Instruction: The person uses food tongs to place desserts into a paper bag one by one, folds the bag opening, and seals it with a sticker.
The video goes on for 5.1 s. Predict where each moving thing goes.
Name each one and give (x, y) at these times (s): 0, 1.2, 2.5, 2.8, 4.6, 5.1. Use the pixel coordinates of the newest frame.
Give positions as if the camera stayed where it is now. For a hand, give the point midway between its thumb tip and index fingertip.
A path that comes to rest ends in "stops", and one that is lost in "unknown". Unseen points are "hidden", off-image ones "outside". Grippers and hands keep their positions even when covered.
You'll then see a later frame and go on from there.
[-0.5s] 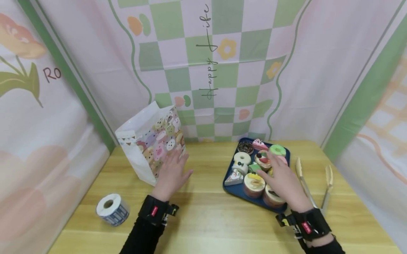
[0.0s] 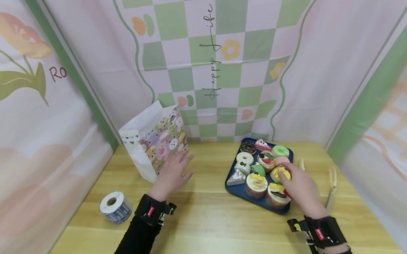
cartoon-printed paper bag: (155, 141) (155, 141) (158, 143) (159, 142) (161, 150) (160, 150)
cream-tipped food tongs: (332, 188) (332, 188) (317, 186) (318, 186) (321, 182) (318, 182)
left hand: (199, 164) (173, 136) (156, 132) (157, 135) (158, 157) (157, 159)
right hand: (287, 167) (312, 183) (325, 193) (330, 195) (332, 199) (330, 199)

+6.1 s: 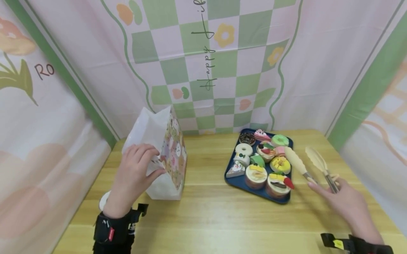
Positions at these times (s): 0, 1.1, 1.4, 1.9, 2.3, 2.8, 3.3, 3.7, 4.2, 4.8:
cartoon-printed paper bag: (159, 151) (170, 155) (172, 155) (174, 156) (175, 156) (173, 154) (173, 154) (172, 155) stops
cream-tipped food tongs: (317, 176) (312, 179) (311, 179) (308, 179) (304, 179) (301, 178) (301, 179) (301, 180) (303, 179) (308, 166)
yellow donut: (280, 165) (280, 165) (280, 165) (280, 165) (280, 165) (280, 165) (280, 165) (279, 164) (280, 163) (282, 147)
left hand: (167, 164) (182, 174) (186, 176) (188, 178) (189, 177) (188, 173) (188, 173) (191, 172) (190, 171) (187, 171)
right hand: (332, 186) (328, 193) (327, 190) (325, 183) (320, 190) (317, 188) (318, 187) (318, 188) (321, 185) (325, 174)

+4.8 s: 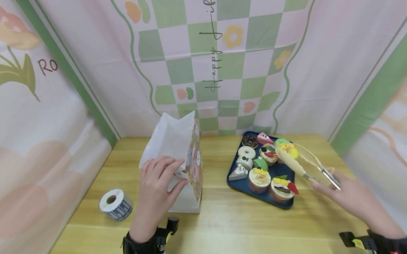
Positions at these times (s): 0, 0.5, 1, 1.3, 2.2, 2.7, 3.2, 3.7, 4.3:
cream-tipped food tongs: (312, 171) (305, 156) (292, 147) (279, 143) (243, 142) (223, 144) (209, 148) (206, 150) (242, 145)
yellow donut: (287, 151) (277, 134) (264, 125) (249, 121) (209, 124) (188, 128) (175, 134) (183, 167) (183, 167)
right hand: (330, 179) (319, 170) (309, 160) (296, 155) (261, 158) (240, 156) (228, 162) (224, 159) (258, 161)

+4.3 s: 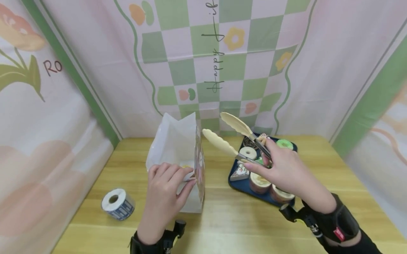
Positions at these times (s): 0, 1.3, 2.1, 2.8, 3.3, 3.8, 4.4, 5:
cream-tipped food tongs: (244, 145) (254, 171) (254, 175) (253, 175) (252, 174) (252, 174) (250, 174) (248, 174)
right hand: (260, 161) (268, 176) (270, 180) (269, 182) (267, 183) stops

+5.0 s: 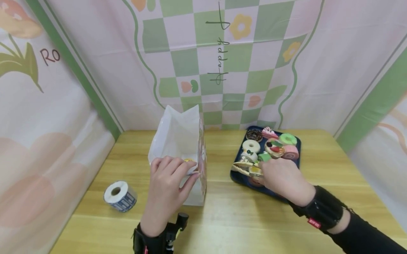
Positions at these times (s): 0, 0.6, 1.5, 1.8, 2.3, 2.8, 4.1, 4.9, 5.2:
cream-tipped food tongs: (252, 169) (255, 163) (252, 151) (253, 143) (248, 135) (242, 130) (231, 136) (274, 139) (279, 143)
white triangular cake slice: (242, 167) (238, 162) (227, 145) (223, 137) (216, 127) (205, 118) hidden hidden hidden
right hand: (269, 178) (270, 170) (269, 156) (270, 150) (266, 144) (257, 141) (248, 149) (290, 157) (296, 161)

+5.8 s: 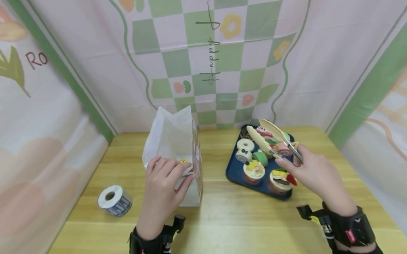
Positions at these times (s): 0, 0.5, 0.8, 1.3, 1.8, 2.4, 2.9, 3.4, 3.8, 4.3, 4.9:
cream-tipped food tongs: (277, 145) (280, 152) (281, 160) (280, 161) (279, 162) (278, 161) (278, 159) (277, 158) (276, 159) (276, 159) (277, 152)
green roll cake: (260, 158) (260, 158) (260, 158) (260, 158) (260, 158) (260, 158) (260, 158) (260, 158) (260, 158) (260, 155) (256, 150)
right hand: (294, 158) (296, 161) (296, 165) (297, 167) (296, 167) (294, 166) (293, 166) (293, 165) (291, 165) (290, 165) (292, 156)

